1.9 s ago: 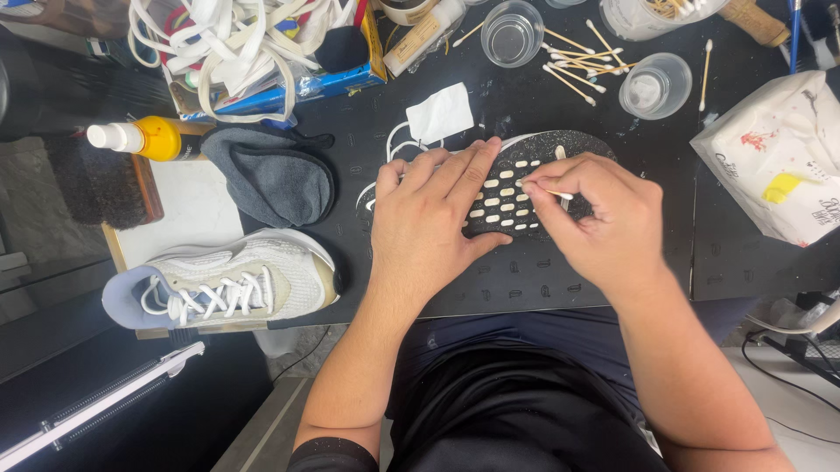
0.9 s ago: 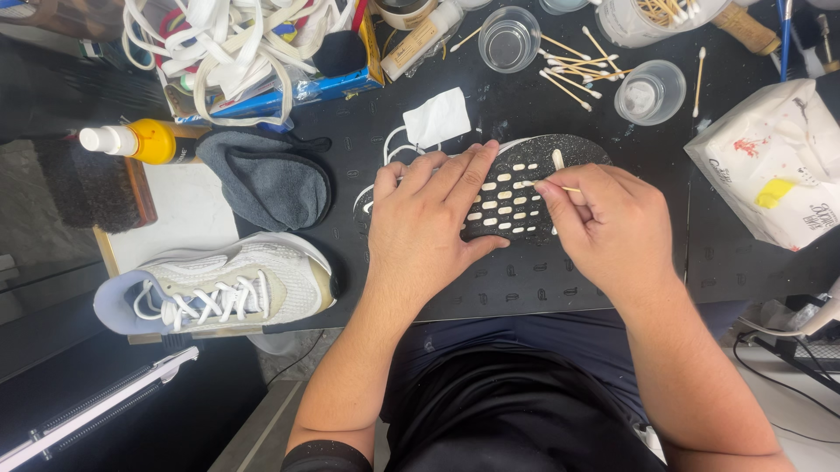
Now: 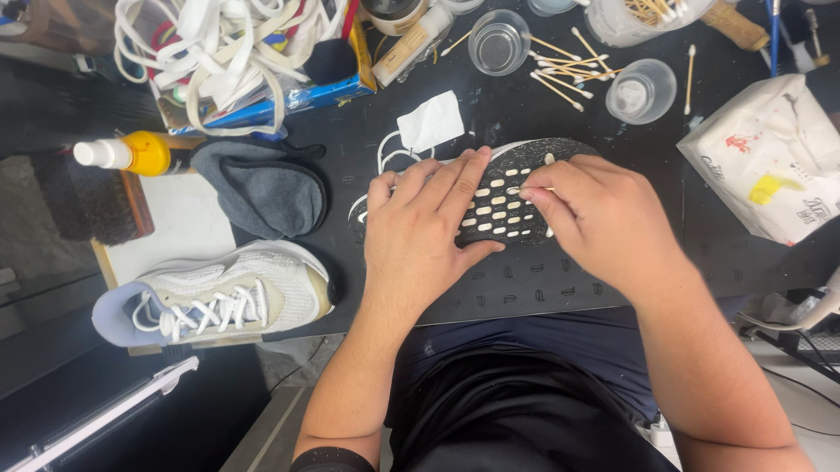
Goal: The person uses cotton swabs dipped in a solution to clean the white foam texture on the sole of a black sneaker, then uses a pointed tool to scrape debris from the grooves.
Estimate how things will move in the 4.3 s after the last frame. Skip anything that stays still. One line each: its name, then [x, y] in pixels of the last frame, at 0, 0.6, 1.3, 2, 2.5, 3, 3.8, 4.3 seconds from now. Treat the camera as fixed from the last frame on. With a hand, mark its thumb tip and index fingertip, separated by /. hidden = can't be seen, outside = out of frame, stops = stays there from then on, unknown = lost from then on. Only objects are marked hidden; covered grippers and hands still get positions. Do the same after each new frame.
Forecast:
double-tipped cotton swab: [547, 190] [671, 100] [580, 197] [540, 208] [542, 212] [522, 206] [623, 247] [640, 249]
left hand: [498, 255]/[485, 146] [497, 257]/[483, 146] [497, 255]/[484, 145] [499, 259]/[485, 144] [496, 254]/[483, 144] [494, 255]/[483, 145] [499, 256]/[490, 149] [496, 254]/[498, 158]
right hand: [530, 192]/[536, 187] [657, 103]/[663, 107] [569, 202]/[569, 191] [535, 215]/[537, 206] [527, 218]/[529, 204] [528, 216]/[531, 204] [613, 241]/[623, 235] [635, 249]/[635, 242]

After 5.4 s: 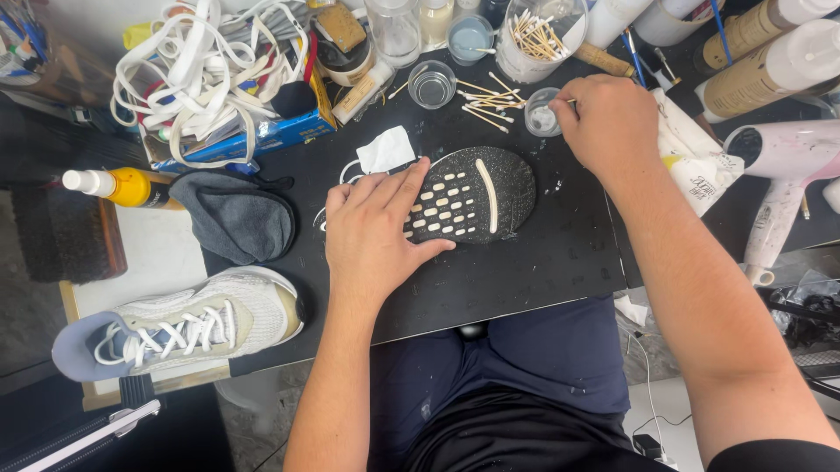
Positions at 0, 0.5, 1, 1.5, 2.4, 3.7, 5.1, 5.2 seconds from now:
double-tipped cotton swab: [564, 102] [512, 190] [469, 212] [467, 212] [480, 228] [583, 80] [466, 228] [466, 228]
right hand: [554, 106]/[563, 104] [510, 196]/[511, 187] [471, 218]/[473, 212] [471, 216]/[474, 210] [473, 233]/[475, 226] [581, 92]/[589, 89] [463, 231]/[474, 229] [465, 234]/[474, 231]

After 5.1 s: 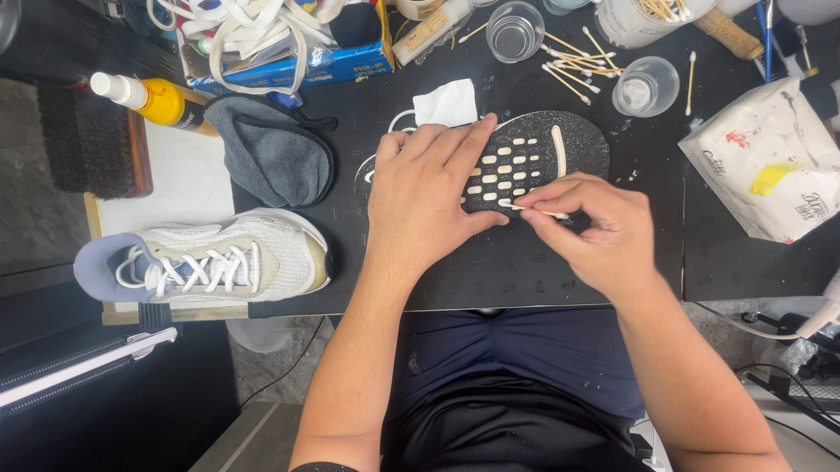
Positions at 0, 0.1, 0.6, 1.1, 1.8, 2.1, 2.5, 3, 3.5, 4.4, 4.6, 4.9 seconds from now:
double-tipped cotton swab: [535, 210] [534, 210] [535, 206] [544, 192] [533, 193] [538, 190] [538, 186] [564, 177] [669, 97] [541, 190] stops
right hand: [530, 213]/[545, 213] [531, 216]/[544, 216] [531, 210]/[543, 211] [533, 192]/[546, 196] [529, 194]/[544, 198] [531, 188]/[545, 192] [535, 185]/[548, 189] [559, 175]/[575, 178] [663, 98]/[668, 105] [535, 188]/[548, 188] stops

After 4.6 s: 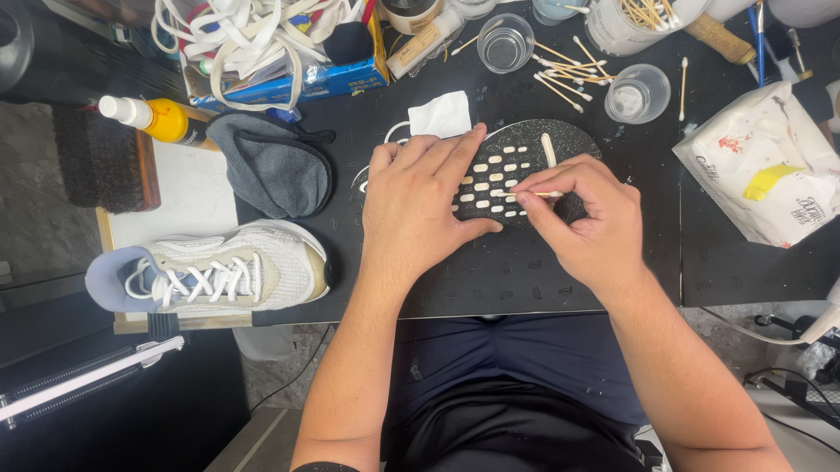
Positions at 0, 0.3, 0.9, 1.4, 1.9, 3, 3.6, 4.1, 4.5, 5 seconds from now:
double-tipped cotton swab: [528, 194] [524, 195] [654, 114] [652, 95] [564, 174] [523, 179] [523, 179] [520, 181] [525, 178] [515, 182]
right hand: [521, 196]/[532, 196] [518, 196]/[531, 197] [645, 115]/[661, 122] [649, 103]/[652, 105] [559, 174]/[575, 171] [517, 176]/[531, 184] [517, 180]/[529, 185] [515, 179]/[528, 187] [519, 175]/[529, 179] [512, 182]/[526, 187]

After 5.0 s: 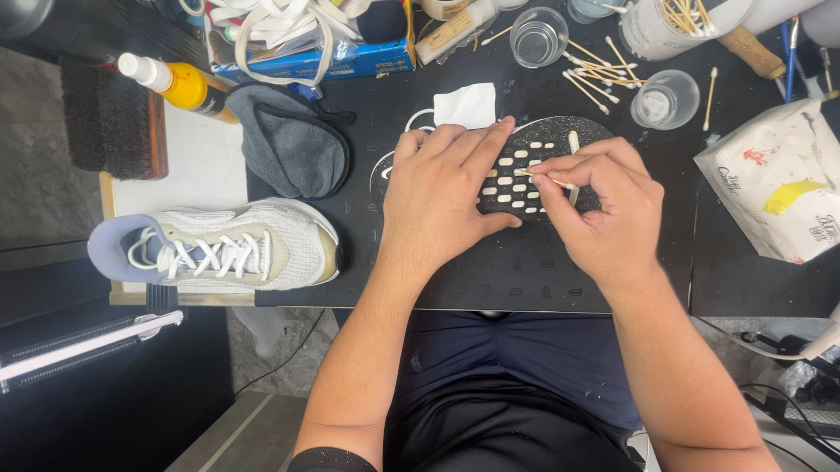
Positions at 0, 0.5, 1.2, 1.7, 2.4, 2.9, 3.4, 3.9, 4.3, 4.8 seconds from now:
double-tipped cotton swab: [546, 178] [550, 176] [546, 180] [550, 177] [548, 179] [543, 174] [559, 170] [575, 179] [670, 225] [634, 193]
left hand: [513, 233]/[508, 117] [512, 230]/[508, 117] [514, 231]/[509, 115] [513, 231]/[508, 117] [512, 231]/[509, 117] [513, 230]/[509, 118] [513, 229]/[507, 116] [512, 229]/[510, 114] [532, 260]/[525, 153] [531, 216]/[516, 159]
right hand: [542, 178]/[558, 184] [542, 173]/[554, 185] [543, 177]/[559, 187] [547, 174]/[560, 182] [541, 177]/[559, 184] [537, 170]/[554, 174] [552, 168]/[568, 178] [566, 176]/[586, 184] [671, 216]/[688, 219] [637, 207]/[649, 189]

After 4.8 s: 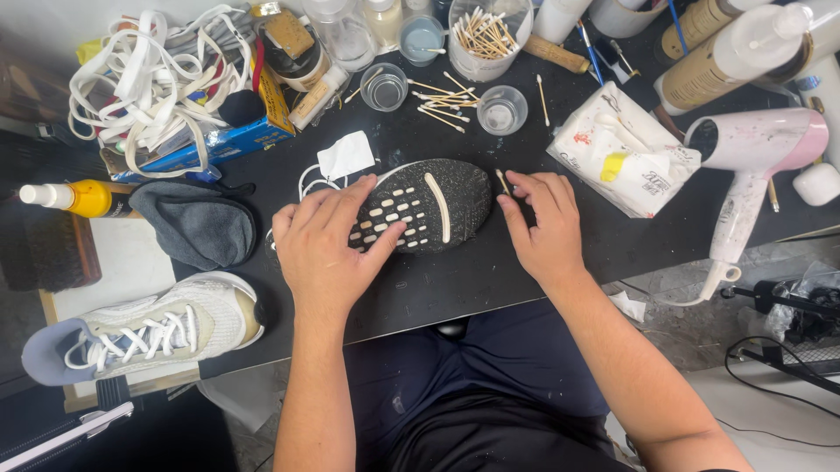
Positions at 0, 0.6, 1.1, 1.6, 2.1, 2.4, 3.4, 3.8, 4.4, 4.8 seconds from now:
wooden-handled awl: [555, 54] [573, 49] [617, 12] [591, 199] [520, 232] [506, 244] [501, 251] [499, 251] [505, 246] [521, 220]
left hand: [402, 225]/[370, 180] [411, 213]/[382, 163] [422, 253]/[378, 147] [404, 236]/[375, 144] [402, 239]/[372, 142] [401, 235]/[373, 142] [402, 233]/[373, 139] [401, 236]/[370, 141] [401, 235]/[369, 142] [449, 437]/[477, 415]
right hand: [504, 197]/[507, 180] [594, 80]/[604, 63] [628, 53]/[643, 24] [516, 183]/[550, 156] [431, 205]/[433, 197] [420, 203]/[428, 202] [419, 206]/[429, 209] [419, 203]/[429, 206] [422, 207]/[431, 208] [435, 197]/[441, 196]

